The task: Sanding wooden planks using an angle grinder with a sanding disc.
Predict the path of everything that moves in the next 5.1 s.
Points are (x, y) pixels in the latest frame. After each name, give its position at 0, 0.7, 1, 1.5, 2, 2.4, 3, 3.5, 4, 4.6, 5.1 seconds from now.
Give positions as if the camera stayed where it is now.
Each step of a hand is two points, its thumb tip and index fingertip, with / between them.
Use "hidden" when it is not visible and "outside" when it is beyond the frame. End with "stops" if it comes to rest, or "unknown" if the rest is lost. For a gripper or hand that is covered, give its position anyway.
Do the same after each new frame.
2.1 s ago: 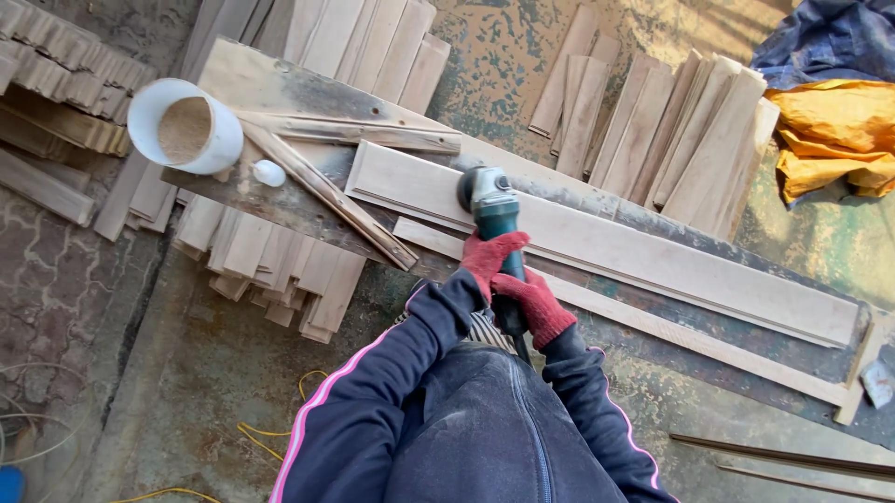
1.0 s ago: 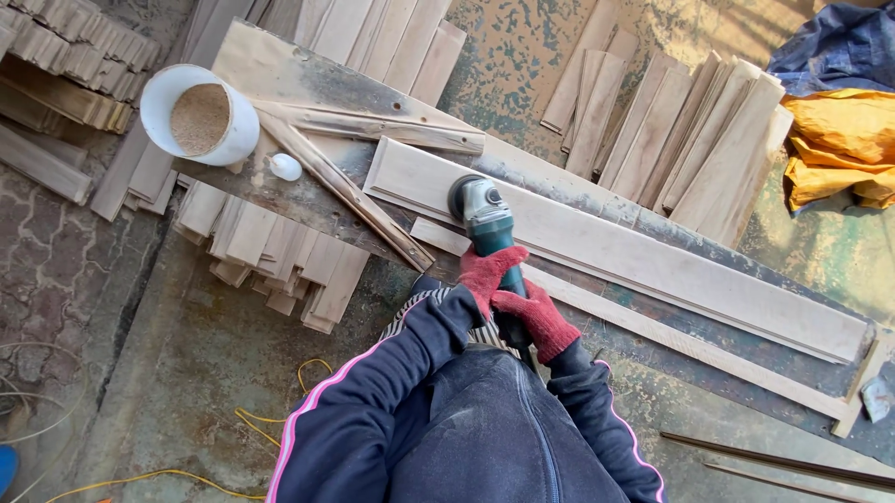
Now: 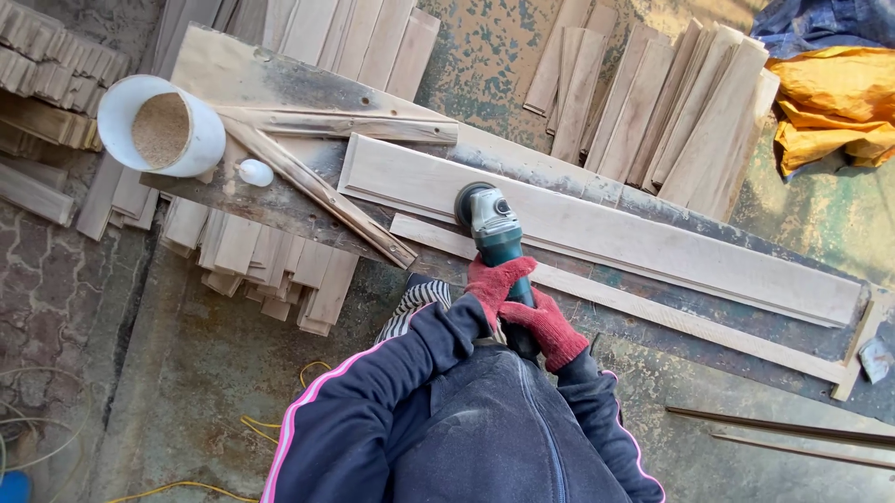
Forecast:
teal angle grinder with sanding disc: (501, 251) (585, 273) (516, 252) (465, 222) (580, 267) (515, 235) (480, 223) (569, 255) (501, 256) (577, 284) (546, 266)
left hand: (528, 257)/(506, 251) (603, 294)/(582, 273) (538, 263)/(517, 250) (490, 222)/(471, 215) (601, 287)/(577, 268) (546, 251)/(524, 234) (504, 223)/(483, 216) (600, 274)/(573, 257) (528, 273)/(514, 263) (596, 306)/(577, 286) (567, 271)/(540, 262)
right hand: (494, 314)/(503, 303) (560, 326)/(561, 325) (500, 310)/(506, 305) (459, 275)/(471, 270) (551, 315)/(552, 319) (497, 291)/(504, 291) (476, 274)/(484, 275) (551, 303)/(550, 304) (492, 311)/(499, 302) (552, 333)/(556, 333) (540, 304)/(544, 307)

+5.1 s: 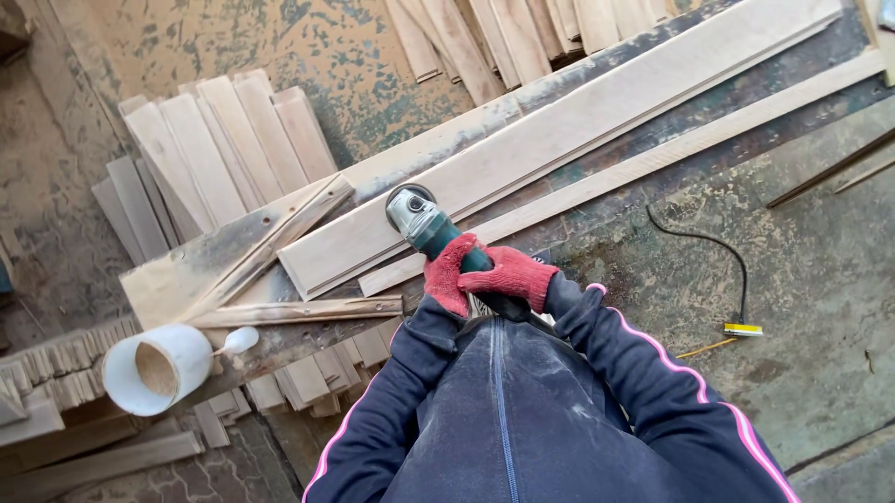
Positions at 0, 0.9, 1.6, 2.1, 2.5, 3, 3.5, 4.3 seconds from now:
teal angle grinder with sanding disc: (450, 246) (597, 180) (567, 180) (577, 177) (517, 200) (594, 165) (539, 192) (575, 184)
long wide pale wooden plank: (552, 137) (552, 137) (552, 137) (552, 137) (552, 137) (552, 137) (552, 137) (526, 172)
left hand: (473, 234)/(457, 238) (601, 176)/(594, 179) (593, 177)/(567, 174) (606, 177)/(583, 175) (545, 188)/(534, 193) (624, 161)/(606, 159) (522, 218)/(511, 210) (439, 187)/(434, 168)
right hand: (455, 290)/(473, 282) (607, 215)/(616, 219) (570, 217)/(580, 220) (580, 216)/(586, 218) (531, 237)/(539, 232) (595, 205)/(600, 204) (539, 227)/(538, 209) (568, 224)/(567, 196)

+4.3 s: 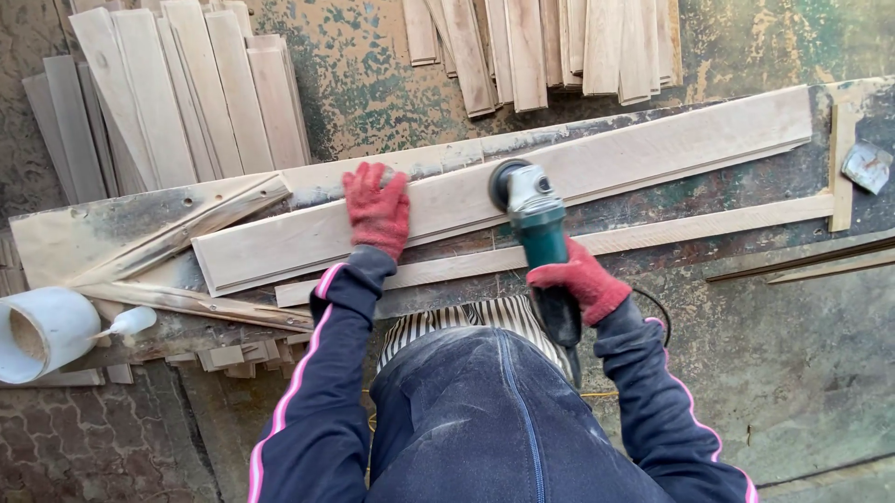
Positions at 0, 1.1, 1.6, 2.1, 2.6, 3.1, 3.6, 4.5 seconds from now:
teal angle grinder with sanding disc: (541, 238) (497, 250) (407, 252) (528, 216) (463, 246) (650, 188) (546, 234) (622, 206)
long wide pale wooden plank: (509, 189) (490, 186) (484, 182) (484, 187) (510, 178) (511, 193) (520, 194) (513, 196)
left hand: (408, 196)/(404, 177) (341, 207)/(334, 200) (311, 200)/(309, 190) (332, 205)/(324, 203) (343, 205)/(337, 202) (346, 209)/(342, 202) (347, 213)/(342, 205) (349, 216)/(344, 206)
right hand: (523, 280)/(532, 247) (463, 289)/(485, 260) (387, 299)/(406, 259) (500, 248)/(520, 225) (444, 296)/(455, 249) (621, 219)/(628, 199) (529, 277)/(537, 235) (598, 244)/(607, 214)

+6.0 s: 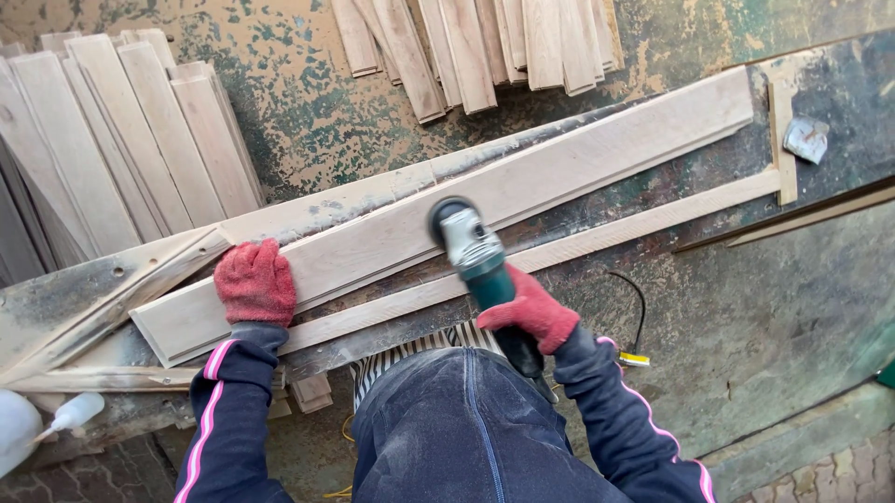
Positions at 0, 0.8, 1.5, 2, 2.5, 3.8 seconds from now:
teal angle grinder with sanding disc: (485, 278) (596, 238) (541, 256) (558, 249) (476, 275) (459, 293)
long wide pale wooden plank: (456, 215) (459, 216) (457, 222) (460, 214) (459, 215) (439, 234)
left hand: (283, 259)/(278, 246) (285, 259)/(278, 245) (289, 259)/(281, 245) (289, 257)/(282, 244) (290, 258)/(283, 246) (269, 307)/(254, 272)
right hand: (469, 327)/(475, 279) (576, 272)/(579, 243) (521, 303)/(526, 261) (539, 289)/(541, 250) (463, 331)/(465, 281) (439, 323)/(448, 294)

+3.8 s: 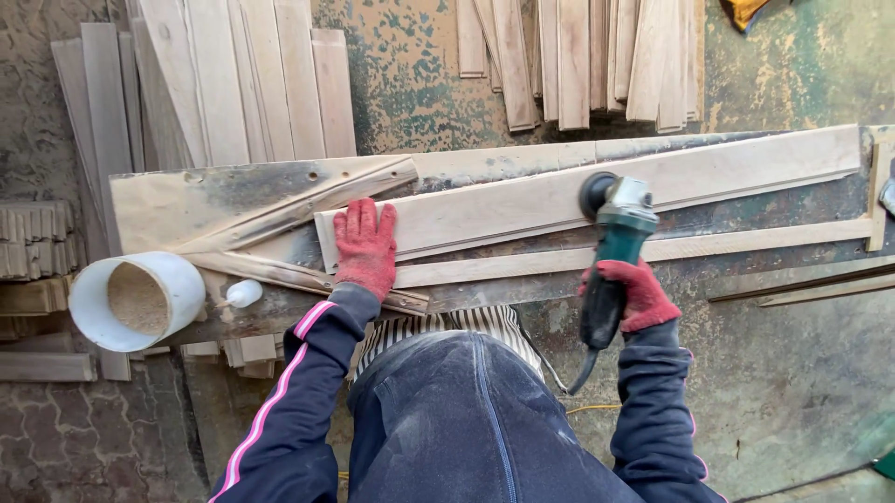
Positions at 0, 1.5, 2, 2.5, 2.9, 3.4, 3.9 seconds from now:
teal angle grinder with sanding disc: (617, 247) (537, 262) (577, 254) (487, 250) (555, 233) (635, 229) (494, 271)
right hand: (594, 272)/(597, 250) (517, 303)/(524, 269) (558, 292)/(564, 261) (474, 292)/(480, 254) (539, 270)/(547, 246) (615, 254)/(615, 241) (489, 319)/(488, 277)

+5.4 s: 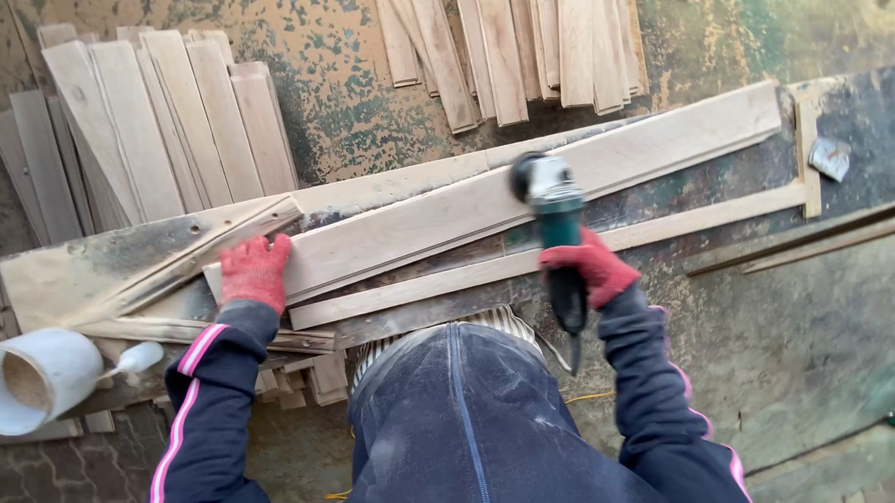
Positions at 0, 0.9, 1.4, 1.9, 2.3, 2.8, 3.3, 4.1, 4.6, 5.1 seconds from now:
teal angle grinder with sanding disc: (558, 226) (519, 242) (608, 203) (496, 258) (622, 258) (684, 365) (713, 377) (742, 323) (741, 331) (737, 338)
long wide pale wooden plank: (503, 196) (512, 190) (507, 202) (518, 189) (499, 189) (498, 181) (543, 145) (471, 208) (433, 240) (483, 214)
left hand: (284, 281)/(285, 237) (386, 210)/(381, 202) (394, 221)/(378, 203) (382, 217)/(384, 195) (430, 213)/(396, 185) (492, 187)/(483, 162) (537, 165)/(520, 147) unknown
right hand: (533, 263)/(546, 241) (516, 291)/(509, 251) (585, 232)/(591, 212) (483, 301)/(488, 263) (591, 281)/(600, 263) (667, 387)/(662, 358) (693, 396)/(690, 370) (728, 347)/(712, 316) (732, 353)/(716, 323) (729, 361)/(712, 332)

